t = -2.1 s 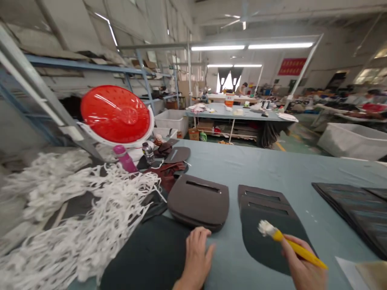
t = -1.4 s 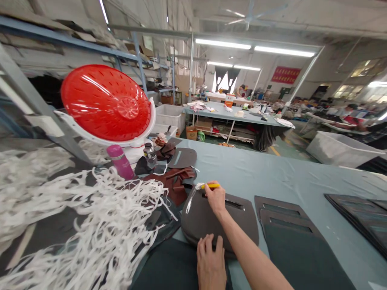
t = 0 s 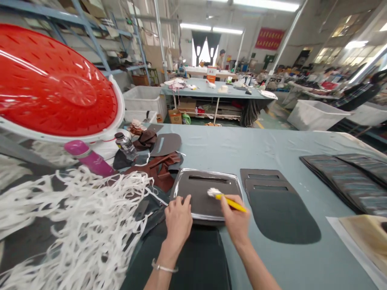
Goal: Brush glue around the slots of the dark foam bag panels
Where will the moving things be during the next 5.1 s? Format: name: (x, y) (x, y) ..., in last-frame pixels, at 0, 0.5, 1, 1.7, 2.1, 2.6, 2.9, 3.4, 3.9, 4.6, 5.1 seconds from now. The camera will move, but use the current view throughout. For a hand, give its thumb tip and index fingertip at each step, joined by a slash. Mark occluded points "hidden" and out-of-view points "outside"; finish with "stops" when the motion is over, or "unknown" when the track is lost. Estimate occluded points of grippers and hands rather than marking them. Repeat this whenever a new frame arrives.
yellow-handled glue brush: (229, 201) (228, 181) (255, 189) (255, 198) (301, 208) (360, 223) (341, 209) (332, 209) (331, 210) (331, 210) (326, 208)
dark slotted foam panel: (207, 194) (207, 194) (207, 194) (217, 194) (255, 227) (295, 230) (287, 219) (282, 217) stops
left hand: (186, 205)/(189, 195) (187, 205)/(190, 196) (198, 199)/(200, 195) (239, 191)/(233, 188) (300, 231)/(271, 206) (279, 215)/(272, 215) (273, 209)/(265, 212) (264, 208)/(257, 206) stops
right hand: (225, 199)/(224, 200) (225, 180)/(223, 182) (253, 189)/(251, 187) (249, 198)/(244, 198) (299, 206)/(292, 205) (342, 218)/(346, 220) (326, 212)/(328, 211) (320, 213)/(321, 210) (318, 213)/(318, 209) stops

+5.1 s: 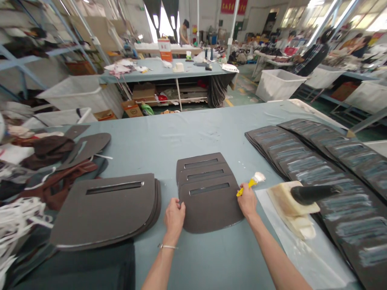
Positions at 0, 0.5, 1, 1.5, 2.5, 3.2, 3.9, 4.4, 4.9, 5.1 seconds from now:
yellow-handled glue brush: (250, 184) (245, 204) (183, 263) (241, 259) (255, 196) (42, 226) (134, 180) outside (60, 227) (44, 214)
dark slotted foam panel: (210, 203) (210, 185) stops
dark green fabric piece: (82, 267) outside outside outside (216, 227) (112, 275) stops
left hand: (182, 203)/(179, 201) outside (149, 288)/(158, 271) (167, 289)/(163, 281) (187, 215)/(183, 209) (86, 249)/(82, 236) (76, 250)/(77, 236) (8, 249)/(34, 233) (51, 245)/(58, 227) (54, 245)/(61, 228)
right hand: (241, 191)/(241, 187) (229, 211)/(233, 210) outside (230, 274)/(233, 270) (243, 202)/(246, 200) (32, 232)/(44, 226) (122, 178)/(134, 180) outside/(1, 285) (53, 231)/(63, 226) (44, 214)/(51, 211)

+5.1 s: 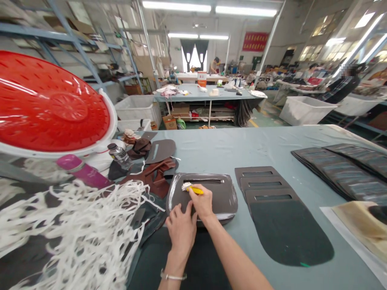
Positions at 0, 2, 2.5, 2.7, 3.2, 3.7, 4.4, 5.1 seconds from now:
yellow-handled glue brush: (193, 188) (333, 262) (330, 267) outside outside (358, 229) (338, 221) (337, 221)
dark slotted foam panel: (203, 195) hidden hidden hidden outside (308, 241) (296, 232) (296, 232)
right hand: (196, 188)/(194, 188) (329, 277)/(318, 262) outside/(325, 275) outside outside (344, 232)/(346, 233) (324, 225)/(326, 224) (327, 226)/(326, 224)

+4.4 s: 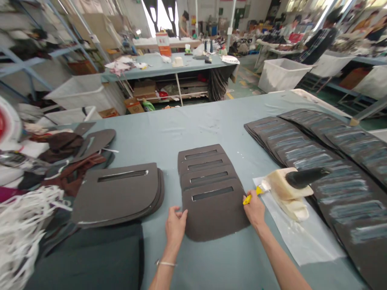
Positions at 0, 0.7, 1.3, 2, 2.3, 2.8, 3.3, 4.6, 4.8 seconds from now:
yellow-handled glue brush: (256, 192) (255, 192) (256, 192) (259, 193) (218, 217) (228, 218) (257, 213) (58, 170) (78, 171)
dark green fabric piece: (88, 259) (88, 259) (88, 259) (88, 259) outside (189, 247) (218, 232) (214, 230) (213, 230)
left hand: (184, 211)/(179, 208) (184, 210)/(179, 210) (184, 210)/(179, 209) (158, 231)/(152, 227) (125, 280)/(122, 287) (185, 248)/(184, 232) (206, 250)/(208, 233) (89, 225)/(92, 212) (87, 225)/(90, 213)
right hand: (245, 197)/(247, 196) (247, 197)/(247, 196) (246, 197)/(246, 195) (250, 200)/(249, 196) (204, 231)/(211, 227) (217, 228)/(220, 227) (255, 228)/(247, 217) (45, 178)/(52, 178) (76, 169)/(85, 169)

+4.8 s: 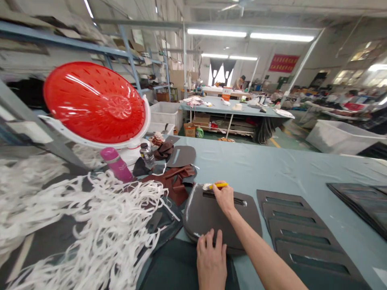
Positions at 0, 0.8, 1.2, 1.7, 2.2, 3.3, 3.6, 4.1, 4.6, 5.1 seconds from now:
yellow-handled glue brush: (215, 186) (245, 255) (294, 271) (259, 212) (258, 205) (283, 231) (313, 243) outside outside outside
dark slotted foam panel: (221, 215) (221, 215) (221, 215) (221, 215) (221, 215) (246, 221) (282, 270) outside outside outside
left hand: (222, 245)/(222, 231) (205, 226)/(208, 218) (199, 224)/(202, 215) (205, 225)/(205, 214) (206, 224)/(205, 215) (261, 216)/(255, 216) (331, 287)/(288, 242) outside outside outside
right hand: (218, 184)/(217, 186) (241, 252)/(239, 253) (276, 258)/(276, 260) (250, 207)/(248, 208) (253, 203)/(251, 204) (275, 227)/(267, 226) (304, 240)/(299, 238) outside outside outside

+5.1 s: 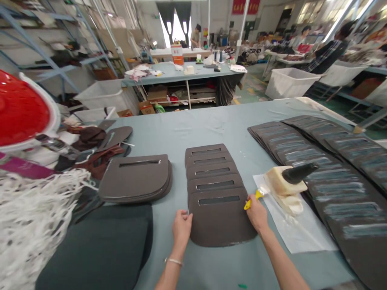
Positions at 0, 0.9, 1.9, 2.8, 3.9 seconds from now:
yellow-handled glue brush: (256, 196) (259, 197) (258, 197) (255, 202) (263, 224)
dark slotted foam panel: (222, 217) (223, 217) (223, 220) (208, 230) (208, 230)
dark green fabric piece: (97, 246) (97, 246) (97, 246) (58, 286) (222, 258)
left hand: (190, 214)/(187, 213) (189, 215)/(186, 213) (189, 216)/(186, 213) (125, 255)/(117, 252) (199, 263)/(204, 244)
right hand: (249, 204)/(248, 201) (252, 204)/(252, 200) (252, 203)/(251, 200) (243, 207)/(245, 206) (254, 235)/(254, 230)

